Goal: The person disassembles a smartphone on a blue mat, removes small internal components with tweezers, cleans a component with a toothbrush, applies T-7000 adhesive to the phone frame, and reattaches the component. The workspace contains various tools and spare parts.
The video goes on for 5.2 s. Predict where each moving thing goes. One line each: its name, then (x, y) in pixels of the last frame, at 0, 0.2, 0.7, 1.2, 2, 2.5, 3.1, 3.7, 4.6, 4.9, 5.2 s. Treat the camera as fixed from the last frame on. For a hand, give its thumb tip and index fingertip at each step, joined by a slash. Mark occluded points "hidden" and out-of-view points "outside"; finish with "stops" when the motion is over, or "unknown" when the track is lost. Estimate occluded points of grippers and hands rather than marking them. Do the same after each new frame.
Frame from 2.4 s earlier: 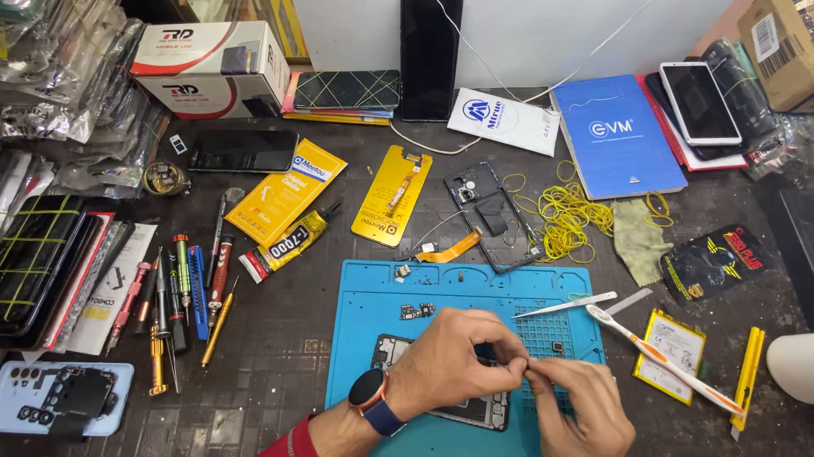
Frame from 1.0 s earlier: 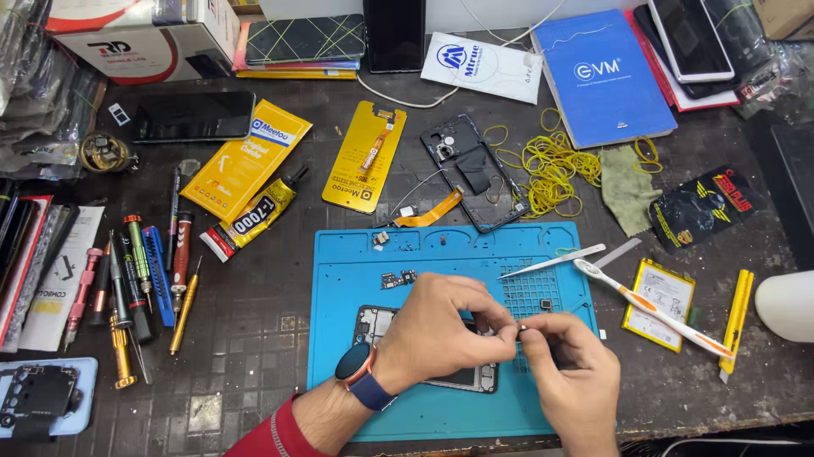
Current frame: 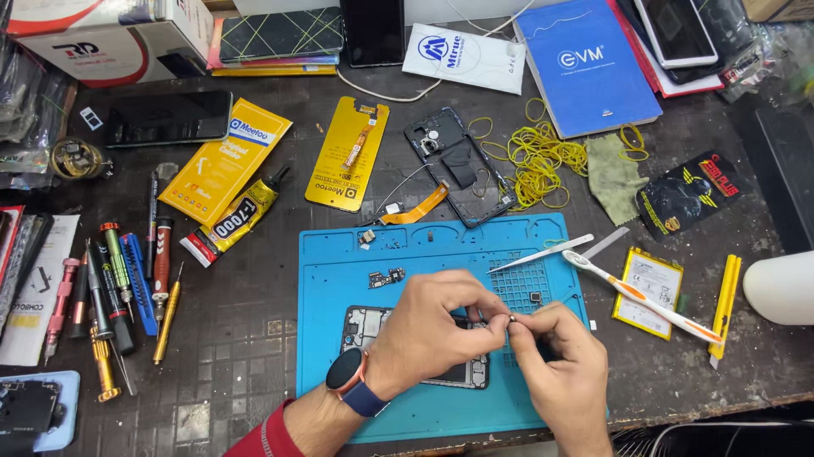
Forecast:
tiny round silver component: (511, 319) (508, 320) (506, 324) (509, 324) (524, 318) (531, 321) (515, 326) (530, 320) (525, 318) (515, 315) (509, 315)
left hand: (501, 325)/(506, 312) (501, 329)/(498, 322) (493, 335)/(492, 330) (498, 333)/(493, 330) (503, 341)/(503, 336) (504, 344)/(505, 338) (500, 339)/(503, 328) (496, 329)/(496, 326) (508, 326)/(502, 307) (506, 326)/(503, 311) (501, 324)/(497, 312)
right hand: (512, 327)/(516, 322) (509, 328)/(515, 326) (508, 331)/(512, 332) (513, 328)/(515, 329) (530, 324)/(532, 326) (535, 327)/(540, 327) (525, 335)/(522, 317) (534, 324)/(529, 306) (531, 324)/(530, 307) (523, 323)/(525, 307) (515, 326)/(518, 306)

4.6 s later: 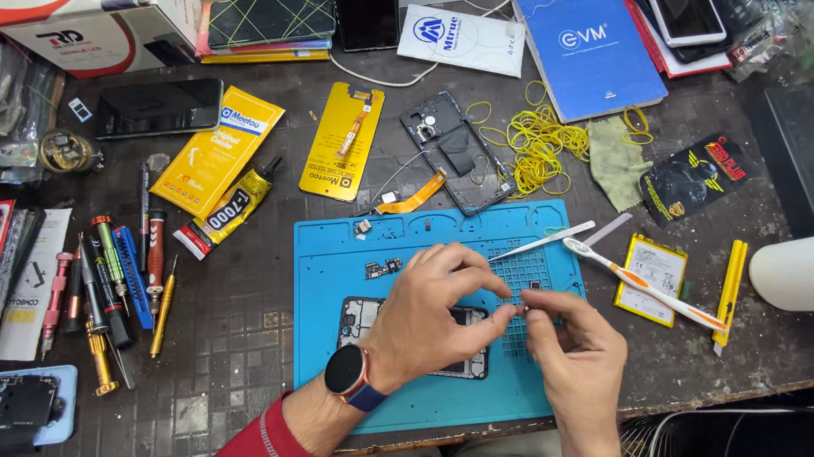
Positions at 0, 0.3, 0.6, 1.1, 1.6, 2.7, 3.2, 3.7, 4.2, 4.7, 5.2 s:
tiny round silver component: (524, 308) (513, 305) (507, 306) (504, 305) (495, 309) (497, 309) (498, 309) (501, 311) (512, 307) stops
left hand: (506, 318)/(500, 298) (503, 318)/(501, 303) (499, 315)/(495, 303) (496, 315)/(492, 304) (490, 324)/(483, 315) (493, 320)/(489, 312) (493, 320)/(489, 310) (474, 283)/(469, 281) (454, 289)/(450, 283) (499, 311)/(499, 279) (501, 322)/(495, 314)
right hand: (530, 314)/(529, 298) (522, 313)/(524, 297) (514, 316)/(516, 296) (512, 315)/(516, 297) (505, 318)/(506, 308) (505, 319)/(505, 303) (505, 320)/(505, 306) (505, 320)/(506, 303) (514, 314)/(511, 297) (523, 313)/(528, 298) (516, 313)/(520, 297)

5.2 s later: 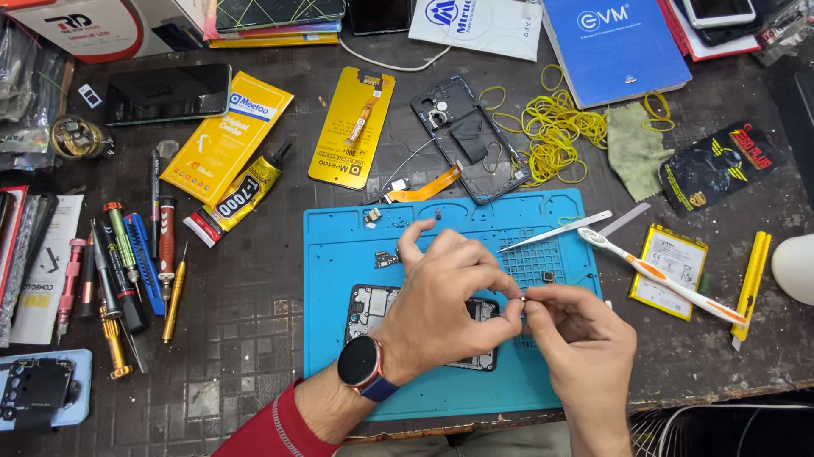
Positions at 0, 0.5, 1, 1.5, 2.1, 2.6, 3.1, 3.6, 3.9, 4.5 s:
smartphone mid-frame: (421, 328) (421, 328) (421, 328) (421, 328) (421, 328) (421, 328) (425, 331) (426, 336) (426, 369) (425, 366)
tiny round silver component: (524, 300) (521, 298) (521, 308) (520, 310) (505, 280) (459, 262) (450, 261) (442, 260) (437, 259) (441, 278)
left hand: (514, 314)/(509, 306) (514, 314)/(508, 304) (513, 320)/(503, 314) (510, 322)/(501, 316) (498, 294)/(488, 289) (454, 265)/(451, 269) (469, 275)/(448, 285) (378, 204)/(374, 207) (436, 267)/(434, 258) (377, 204)/(376, 163)
right hand: (530, 305)/(534, 289) (524, 307)/(535, 293) (526, 313)/(532, 306) (528, 316)/(538, 309) (532, 324)/(536, 322) (551, 334)/(546, 340) (454, 366)/(484, 290) (466, 371)/(466, 292) (487, 368)/(465, 316) (495, 351)/(476, 309)

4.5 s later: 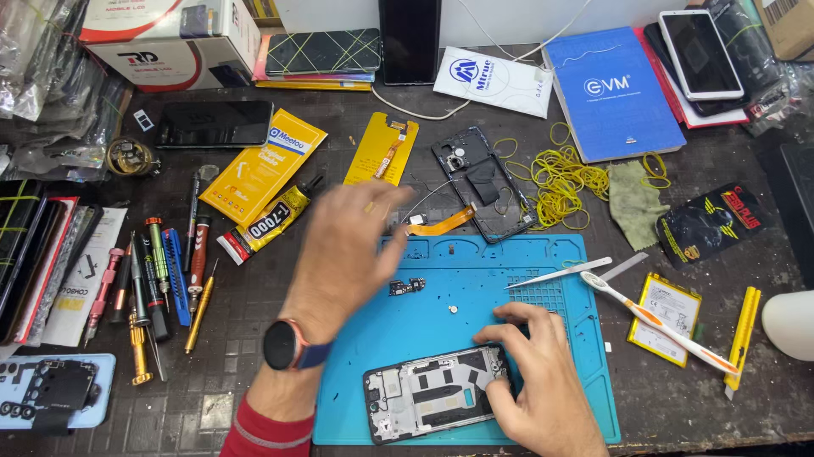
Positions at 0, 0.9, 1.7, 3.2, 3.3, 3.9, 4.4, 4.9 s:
yellow T-7000 glue tube: (266, 223) (316, 172) (578, 367) (591, 352) (588, 348) (629, 342) (623, 353) (594, 365)
black glue cap: (313, 183) (249, 182) (489, 334) (497, 330) (495, 324) (404, 245) hidden hidden
left hand: (400, 236)/(402, 200) (305, 175)/(280, 156) (530, 351)/(518, 337) (513, 345)/(515, 328) (511, 342)/(511, 328) (424, 254)/(425, 243) (467, 331)/(468, 328) (474, 359)/(476, 340)
right hand: (504, 384)/(487, 342) (503, 362)/(552, 307) (670, 371)/(588, 363) (601, 340)/(567, 321) (604, 333)/(565, 320) (646, 339)/(635, 310) (642, 343)/(606, 315) (601, 353)/(565, 343)

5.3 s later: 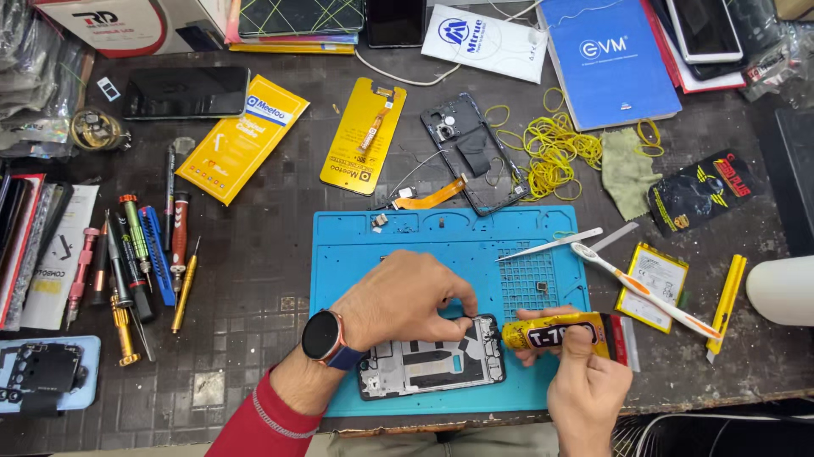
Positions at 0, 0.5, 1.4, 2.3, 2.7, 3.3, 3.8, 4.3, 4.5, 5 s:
yellow T-7000 glue tube: (566, 336) (558, 334) (597, 353) (583, 356) (597, 347) (626, 360) (594, 392) (585, 386) (609, 376) (642, 367)
left hand: (462, 330)/(467, 314) (462, 329)/(468, 315) (492, 345)/(496, 332) (488, 358)/(477, 344) (494, 355)/(480, 345) (510, 345)/(509, 341) (510, 332)/(509, 330) (509, 332)/(508, 328) (510, 325)/(510, 324) (524, 342)/(528, 336)
right hand: (577, 322)/(546, 314) (570, 319)/(536, 314) (613, 347)/(585, 324) (593, 352)/(569, 330) (616, 340)/(584, 320) (650, 364)/(615, 336) (616, 410)/(600, 375) (591, 393)/(584, 363) (632, 389)/(605, 353) (665, 375)/(627, 350)

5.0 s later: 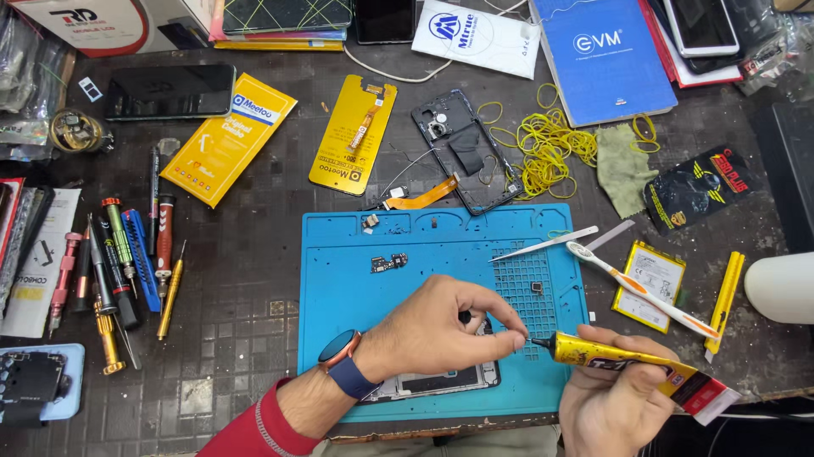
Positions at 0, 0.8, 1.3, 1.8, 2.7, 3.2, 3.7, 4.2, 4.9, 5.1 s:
yellow T-7000 glue tube: (636, 368) (621, 365) (594, 354) (565, 351) (557, 354) (551, 360) (545, 363) stops
black glue cap: (464, 316) (477, 338) (435, 287) (393, 237) hidden hidden hidden hidden hidden hidden
left hand: (515, 346)/(520, 338) (509, 374)/(503, 360) (478, 267)/(473, 281) (434, 234)/(419, 243) (446, 313)/(439, 281) (446, 313)/(439, 281) (446, 314)/(438, 285) (445, 311)/(443, 300) (446, 311)/(440, 300) (444, 310)/(437, 296)
right hand: (659, 377)/(621, 350) (645, 363)/(603, 340) (611, 342)/(583, 325) (565, 336)/(551, 325) (555, 343)/(546, 331) (554, 354)/(550, 332) (548, 355)/(542, 334) (547, 356)/(542, 330) (545, 349)/(540, 330) (553, 356)/(550, 335)

